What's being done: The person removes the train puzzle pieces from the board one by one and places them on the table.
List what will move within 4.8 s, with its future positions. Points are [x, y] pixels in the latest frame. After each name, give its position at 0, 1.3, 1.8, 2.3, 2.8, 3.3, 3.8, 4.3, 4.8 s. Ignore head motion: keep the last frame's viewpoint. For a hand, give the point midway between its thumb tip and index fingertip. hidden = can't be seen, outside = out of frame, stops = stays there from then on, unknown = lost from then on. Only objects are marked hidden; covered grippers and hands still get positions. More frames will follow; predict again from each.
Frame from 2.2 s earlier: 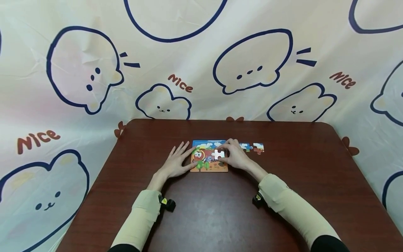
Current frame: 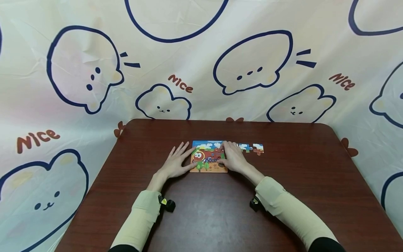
red puzzle piece with green edge: [219, 154] [216, 154] [216, 153] [221, 152] [236, 151] [251, 156] [257, 158] stops
right hand: [214, 156] [215, 154] [214, 152] [219, 150] [234, 151] [248, 155] [255, 157] [258, 159] [259, 160]

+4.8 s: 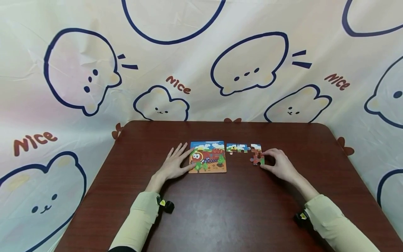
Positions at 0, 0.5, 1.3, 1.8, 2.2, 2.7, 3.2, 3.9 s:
right hand: [257, 160] [257, 161] [243, 153] [226, 155] [214, 153] [206, 153] [203, 155] [204, 155]

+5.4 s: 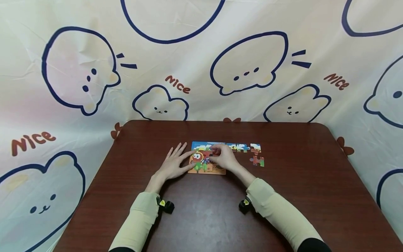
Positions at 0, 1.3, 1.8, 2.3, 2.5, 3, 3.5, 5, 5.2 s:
red puzzle piece with blue wheel: [207, 155] [207, 153] [212, 153] [222, 159] [221, 161] [219, 162] [219, 163] [225, 161] [225, 162]
right hand: [205, 154] [204, 152] [211, 152] [221, 157] [220, 158] [218, 164] [218, 166] [226, 163] [224, 166]

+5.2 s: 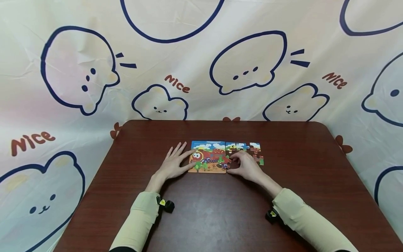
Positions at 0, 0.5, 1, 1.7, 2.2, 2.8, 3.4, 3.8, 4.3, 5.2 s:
red puzzle piece with blue wheel: [225, 161] [226, 161] [226, 165] [230, 161] [240, 159] stops
right hand: [224, 165] [225, 163] [225, 167] [230, 163] [239, 160] [240, 159] [232, 149] [211, 151] [200, 152] [200, 154]

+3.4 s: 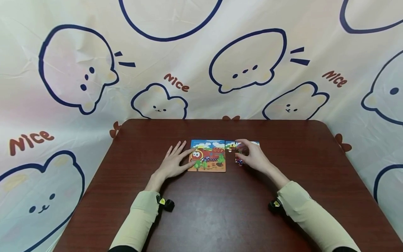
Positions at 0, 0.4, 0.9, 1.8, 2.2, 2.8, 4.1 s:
right hand: [232, 147] [211, 150] [200, 151] [199, 153] [196, 156] stops

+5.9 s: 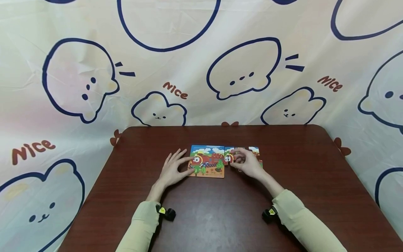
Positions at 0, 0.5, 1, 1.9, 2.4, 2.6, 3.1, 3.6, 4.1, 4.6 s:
right hand: [227, 158] [227, 160] [228, 162] [226, 160] [214, 167] [211, 170] [209, 170] [209, 171] [208, 171] [206, 168]

